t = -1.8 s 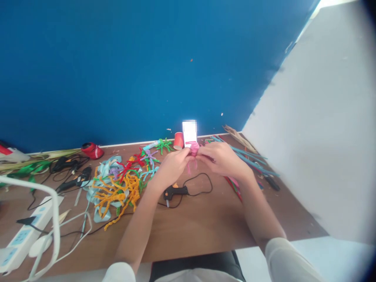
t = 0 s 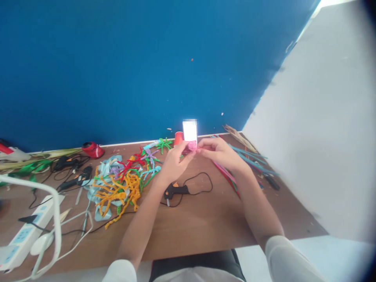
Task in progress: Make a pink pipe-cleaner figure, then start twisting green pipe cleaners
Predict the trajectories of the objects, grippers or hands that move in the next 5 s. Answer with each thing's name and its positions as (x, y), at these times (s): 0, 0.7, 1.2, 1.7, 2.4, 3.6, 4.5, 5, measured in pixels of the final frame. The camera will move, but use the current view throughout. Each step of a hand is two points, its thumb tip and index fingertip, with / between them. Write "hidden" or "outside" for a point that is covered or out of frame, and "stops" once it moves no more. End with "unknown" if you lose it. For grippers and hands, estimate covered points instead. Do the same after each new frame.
pink pipe-cleaner figure: (193, 150) (192, 151) (194, 150) (195, 148) (186, 144) (190, 149) (186, 148) (190, 151)
left hand: (195, 152)/(196, 149) (196, 153)/(195, 149) (199, 153)/(198, 149) (196, 152)/(196, 155) (188, 145)/(186, 150) (187, 150)/(187, 153) (184, 146)/(182, 149) (186, 150)/(189, 151)

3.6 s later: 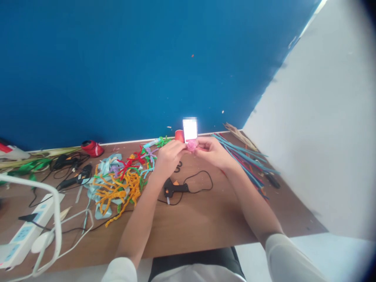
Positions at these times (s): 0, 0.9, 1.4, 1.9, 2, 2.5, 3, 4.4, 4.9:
pink pipe-cleaner figure: (192, 147) (187, 146) (192, 149) (191, 146) (190, 145) (186, 142) (188, 143) (185, 141) (184, 145)
left hand: (188, 149)/(189, 151) (186, 144)/(183, 148) (187, 148)/(190, 149) (190, 148)/(188, 153) (190, 148)/(187, 153) (188, 144)/(185, 148) (188, 145)/(186, 146) (185, 143)/(181, 148) (190, 146)/(184, 152)

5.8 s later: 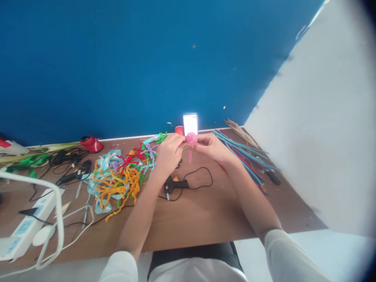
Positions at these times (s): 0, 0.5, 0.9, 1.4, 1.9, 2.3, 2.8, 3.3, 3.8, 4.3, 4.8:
pink pipe-cleaner figure: (191, 141) (183, 139) (181, 137) (185, 138) (182, 141) (180, 137) (176, 135) (176, 135) (175, 135) (180, 136) (189, 139)
left hand: (186, 142)/(187, 145) (186, 144)/(182, 150) (182, 139)/(181, 144) (184, 140)/(182, 144) (187, 144)/(182, 149) (182, 138)/(178, 144) (176, 138)/(174, 142) (176, 138)/(174, 142) (174, 137)/(172, 141) (178, 138)/(176, 142) (187, 143)/(185, 146)
right hand: (189, 146)/(192, 151) (187, 144)/(191, 151) (185, 143)/(184, 148) (185, 143)/(186, 144) (190, 146)/(188, 149) (193, 136)/(192, 139) (188, 146)/(193, 155) (190, 145)/(190, 152) (194, 142)/(191, 145) (194, 138)/(191, 136) (191, 147)/(194, 152)

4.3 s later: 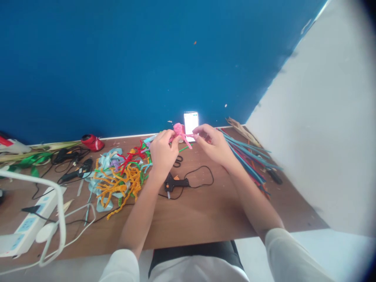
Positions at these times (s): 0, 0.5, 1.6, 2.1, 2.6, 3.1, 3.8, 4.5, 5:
pink pipe-cleaner figure: (181, 135) (190, 137) (184, 135) (182, 137) (183, 136) (186, 137) stops
left hand: (179, 136)/(177, 141) (188, 142)/(186, 145) (183, 139)/(181, 144) (187, 139)/(183, 145) (189, 140)/(184, 146) (186, 142)/(184, 147) (187, 142)/(184, 149) (187, 142)/(186, 147) (186, 145)/(183, 152)
right hand: (195, 137)/(192, 135) (192, 146)/(196, 150) (187, 139)/(185, 142) (188, 141)/(188, 141) (188, 141)/(188, 144) (189, 138)/(191, 144) (187, 142)/(189, 144) (193, 139)/(193, 149) (191, 143)/(193, 149)

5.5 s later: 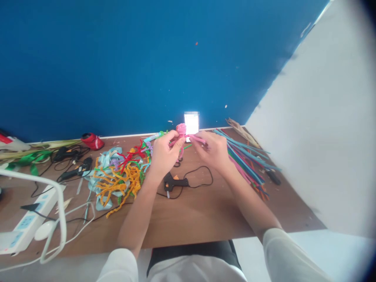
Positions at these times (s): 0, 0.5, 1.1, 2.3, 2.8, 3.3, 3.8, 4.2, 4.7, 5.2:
pink pipe-cleaner figure: (183, 136) (184, 135) (184, 136) (183, 136) (182, 136) (182, 137) (182, 137) (182, 136) (189, 140) (191, 137)
left hand: (186, 138)/(183, 143) (185, 139)/(183, 145) (186, 140)/(183, 147) (186, 140)/(182, 146) (185, 139)/(179, 146) (187, 140)/(182, 147) (187, 141)/(182, 147) (186, 138)/(180, 146) (188, 146)/(187, 146) (188, 142)/(190, 144)
right hand: (191, 139)/(191, 142) (190, 137)/(188, 139) (187, 142)/(189, 144) (188, 141)/(189, 151) (186, 140)/(189, 144) (186, 143)/(188, 143) (190, 147)/(185, 150) (196, 141)/(189, 140) (188, 146)/(189, 152) (193, 138)/(191, 143)

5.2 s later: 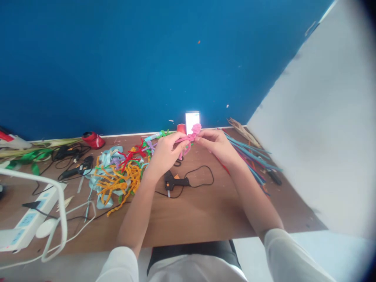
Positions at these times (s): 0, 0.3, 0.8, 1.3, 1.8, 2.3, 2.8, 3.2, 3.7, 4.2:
left hand: (189, 142)/(191, 144) (190, 137)/(189, 138) (192, 137)/(191, 137) (189, 135)/(188, 146) (194, 138)/(193, 141) (193, 138)/(190, 142) (197, 139)/(194, 146) (195, 141)/(195, 142) (194, 137)/(192, 146) (198, 147)/(195, 148)
right hand: (195, 138)/(192, 142) (203, 130)/(194, 137) (193, 137)/(191, 135) (196, 137)/(197, 138) (195, 141)/(195, 141) (197, 136)/(196, 139) (197, 139)/(197, 140) (197, 138)/(194, 139) (196, 140)/(196, 148) (196, 142)/(197, 150)

